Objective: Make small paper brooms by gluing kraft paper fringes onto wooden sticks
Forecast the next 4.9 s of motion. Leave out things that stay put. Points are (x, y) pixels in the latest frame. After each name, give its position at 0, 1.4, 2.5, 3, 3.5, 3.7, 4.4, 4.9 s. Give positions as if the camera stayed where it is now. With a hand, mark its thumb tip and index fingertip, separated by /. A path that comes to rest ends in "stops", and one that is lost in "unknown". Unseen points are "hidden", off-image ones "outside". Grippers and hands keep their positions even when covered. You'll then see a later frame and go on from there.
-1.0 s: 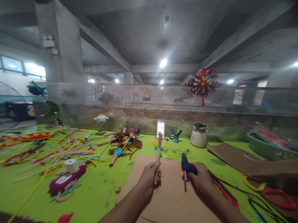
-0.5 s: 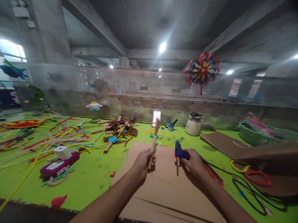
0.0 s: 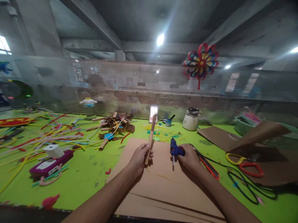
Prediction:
small kraft paper broom: (151, 139) (151, 142) (151, 140) (152, 141) (157, 143) (159, 144) (155, 143) (155, 142)
blue hot glue gun: (176, 150) (173, 150) (173, 151) (173, 151) (187, 158) stops
left hand: (151, 146)/(150, 148) (150, 146)/(154, 147) (151, 145)/(153, 147) (151, 145)/(155, 147) (154, 147)/(158, 154) (155, 148)/(159, 157) (154, 147)/(158, 149) (156, 148)/(156, 150)
right hand: (180, 155)/(178, 149) (178, 156)/(174, 151) (177, 149)/(176, 153) (177, 150)/(175, 154) (160, 158)/(158, 157) (163, 156)/(162, 156) (167, 183)/(167, 191) (167, 184)/(165, 187)

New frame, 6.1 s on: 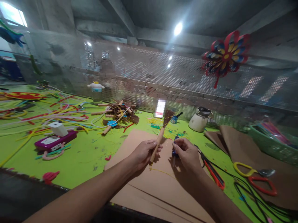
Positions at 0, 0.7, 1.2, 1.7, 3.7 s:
small kraft paper broom: (160, 137) (161, 136) (135, 123) (117, 136) (144, 136)
yellow and orange scissors: (255, 175) (255, 175) (255, 175) (255, 175) (258, 165)
left hand: (158, 144)/(161, 144) (162, 144)/(163, 142) (130, 143)/(129, 129) (123, 156)/(123, 147) (173, 172)/(168, 176)
right hand: (173, 144)/(174, 145) (169, 144)/(168, 146) (167, 148)/(167, 152) (171, 192)/(174, 203) (253, 159)/(258, 160)

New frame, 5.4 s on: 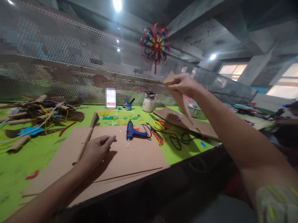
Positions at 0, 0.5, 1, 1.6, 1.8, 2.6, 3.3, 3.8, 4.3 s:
small kraft paper broom: (88, 137) hidden hidden hidden hidden hidden hidden (56, 145) hidden
large creased kraft paper sheet: (181, 99) (112, 122) (129, 168) (114, 171) (124, 171) (118, 165) (144, 148) (156, 137) (160, 137)
right hand: (169, 90)/(171, 90) (151, 201)/(144, 209) (182, 179)/(185, 181) (174, 189)/(166, 189) (181, 190)/(170, 187) (170, 156)/(169, 156) (175, 147)/(176, 148) (172, 150)/(171, 146) (169, 155)/(167, 149)

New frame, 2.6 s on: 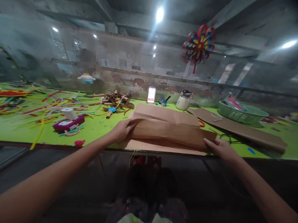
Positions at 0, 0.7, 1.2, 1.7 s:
large creased kraft paper sheet: (168, 128) (183, 127) (193, 121) (198, 120)
left hand: (137, 124)/(140, 120) (159, 132)/(153, 129) (127, 120)/(125, 117) (139, 102)/(139, 97)
right hand: (205, 141)/(204, 142) (211, 136)/(212, 139) (207, 139)/(206, 137) (204, 141)/(201, 137)

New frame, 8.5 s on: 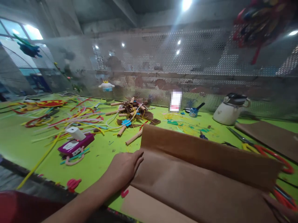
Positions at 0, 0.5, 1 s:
large creased kraft paper sheet: (200, 177) (201, 187) (196, 177)
left hand: (142, 158)/(143, 154) (141, 158)/(139, 157) (142, 153)/(143, 148)

